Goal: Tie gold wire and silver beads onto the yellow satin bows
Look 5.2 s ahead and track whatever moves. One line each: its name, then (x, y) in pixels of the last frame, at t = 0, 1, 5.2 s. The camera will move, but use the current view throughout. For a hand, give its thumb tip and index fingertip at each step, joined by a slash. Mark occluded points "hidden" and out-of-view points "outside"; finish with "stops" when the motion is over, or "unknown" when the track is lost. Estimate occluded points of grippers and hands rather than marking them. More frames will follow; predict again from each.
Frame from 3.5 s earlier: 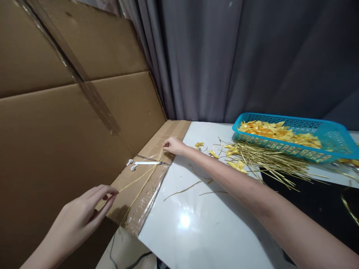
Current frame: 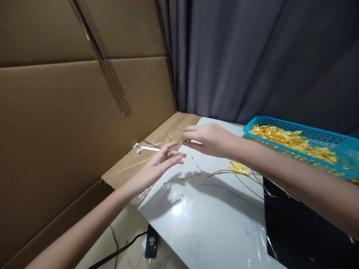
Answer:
thin gold wire: (168, 146) (354, 262) outside
left hand: (178, 155)/(178, 144) (248, 236)/(237, 215) (269, 124)/(267, 122)
right hand: (185, 142)/(188, 145) outside outside/(351, 136)

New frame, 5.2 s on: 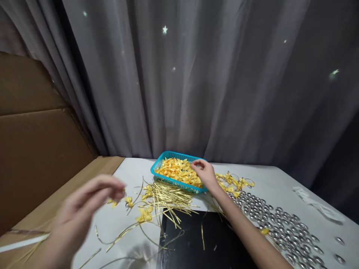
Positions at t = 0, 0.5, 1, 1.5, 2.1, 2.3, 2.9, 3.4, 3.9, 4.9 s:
yellow satin bow: (194, 167) (196, 219) (195, 233) (195, 231) (194, 220) (194, 224) (193, 221) (193, 225) (191, 237) (191, 233)
left hand: (113, 193)/(120, 186) (191, 223)/(193, 212) (192, 224)/(189, 230) (188, 223)/(187, 231) (194, 214)/(187, 219) (193, 217)/(179, 215) (186, 217)/(189, 212) (188, 224)/(187, 225) (188, 233)/(183, 239) (188, 228)/(183, 236)
right hand: (190, 164)/(191, 165) (202, 216)/(200, 220) (201, 224)/(199, 230) (202, 222)/(201, 230) (196, 220)/(190, 216) (197, 224)/(192, 222) (203, 225)/(194, 219) (203, 224)/(196, 225) (201, 234)/(201, 237) (195, 227)/(198, 232)

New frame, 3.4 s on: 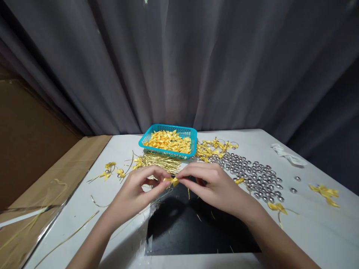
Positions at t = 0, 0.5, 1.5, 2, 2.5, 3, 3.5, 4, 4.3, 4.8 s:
yellow satin bow: (174, 182) (174, 191) (174, 188) (174, 184) (172, 178) (171, 170) (169, 173) (172, 177) (166, 172) (168, 173)
left hand: (169, 181)/(169, 182) (170, 188)/(167, 193) (170, 185)/(167, 191) (168, 183)/(166, 188) (165, 180)/(164, 185) (167, 174)/(165, 180) (166, 174)/(165, 178) (168, 177)/(168, 175) (162, 172)/(159, 169) (164, 172)/(159, 171)
right hand: (182, 179)/(177, 181) (182, 187)/(183, 190) (177, 183)/(180, 187) (181, 178)/(182, 183) (177, 173)/(178, 174) (164, 176)/(169, 179) (172, 170)/(170, 162) (168, 185)/(169, 176) (175, 189)/(172, 187) (173, 185)/(171, 188)

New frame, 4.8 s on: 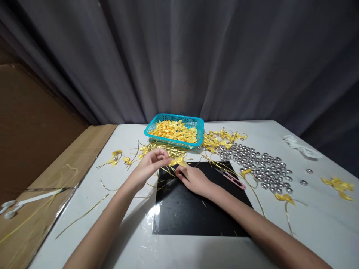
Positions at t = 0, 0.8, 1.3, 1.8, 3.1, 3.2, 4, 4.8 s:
thin gold wire: (167, 183) (166, 183) (168, 181) (177, 174) (183, 155) (187, 157) hidden hidden
yellow satin bow: (176, 161) (171, 172) (173, 164) (163, 159) (189, 151) (190, 151) (178, 161) (184, 170)
left hand: (172, 160)/(167, 159) (166, 171)/(166, 170) (172, 170)/(170, 165) (160, 161)/(158, 157) (171, 156)/(172, 155) (174, 156)/(177, 157) (180, 163)/(177, 160) (182, 170)/(178, 173)
right hand: (179, 174)/(177, 176) (171, 178)/(171, 177) (179, 167)/(178, 170) (189, 182)/(189, 182) (195, 155)/(193, 156) (197, 158)/(191, 158) (276, 139)/(264, 147) (207, 180)/(196, 180)

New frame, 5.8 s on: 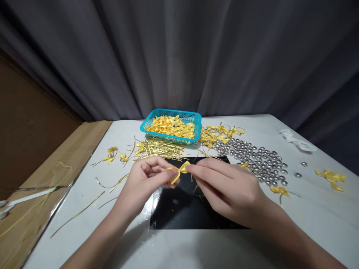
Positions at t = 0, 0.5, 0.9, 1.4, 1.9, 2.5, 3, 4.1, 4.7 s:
thin gold wire: (191, 176) (192, 176) (192, 176) (192, 177) (191, 175) (188, 183) (186, 180) (188, 174) (211, 185)
yellow satin bow: (181, 170) (181, 170) (182, 170) (184, 171) (184, 167) (185, 173) (186, 170) (186, 171) (189, 168)
left hand: (179, 171)/(175, 177) (180, 171)/(177, 175) (180, 170)/(178, 174) (181, 171)/(180, 172) (180, 173)/(180, 175) (175, 189)/(187, 187) (174, 192)/(183, 186) (183, 183)/(188, 178) (189, 184)/(195, 179)
right hand: (203, 172)/(188, 175) (204, 172)/(190, 176) (204, 172)/(193, 179) (203, 179)/(193, 187) (198, 181)/(187, 178) (195, 185)/(187, 186) (189, 177)/(183, 178) (191, 165)/(189, 169) (222, 163)/(215, 172)

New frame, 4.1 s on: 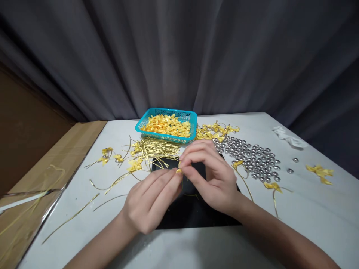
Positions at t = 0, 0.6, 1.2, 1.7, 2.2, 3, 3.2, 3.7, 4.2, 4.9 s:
thin gold wire: (182, 174) (204, 184) (245, 165) (197, 158) (186, 177) (178, 185) (178, 184) (174, 176) (173, 167) (185, 160)
yellow satin bow: (179, 171) (183, 168) (186, 166) (178, 175) (184, 180) (179, 179) (180, 178) (178, 178) (176, 178) (178, 175)
silver bead: hidden hidden hidden hidden hidden (216, 146) (214, 146) (195, 139) (181, 158) (180, 166)
left hand: (177, 183)/(182, 178) (184, 184)/(190, 178) (179, 177)/(184, 174) (172, 179)/(173, 182) (177, 161)/(175, 171) (167, 166)/(163, 175) (171, 161)/(169, 175) (174, 168)/(167, 184) (174, 167)/(162, 184) (174, 172)/(176, 181)
right hand: (184, 165)/(182, 169) (212, 163)/(205, 172) unknown

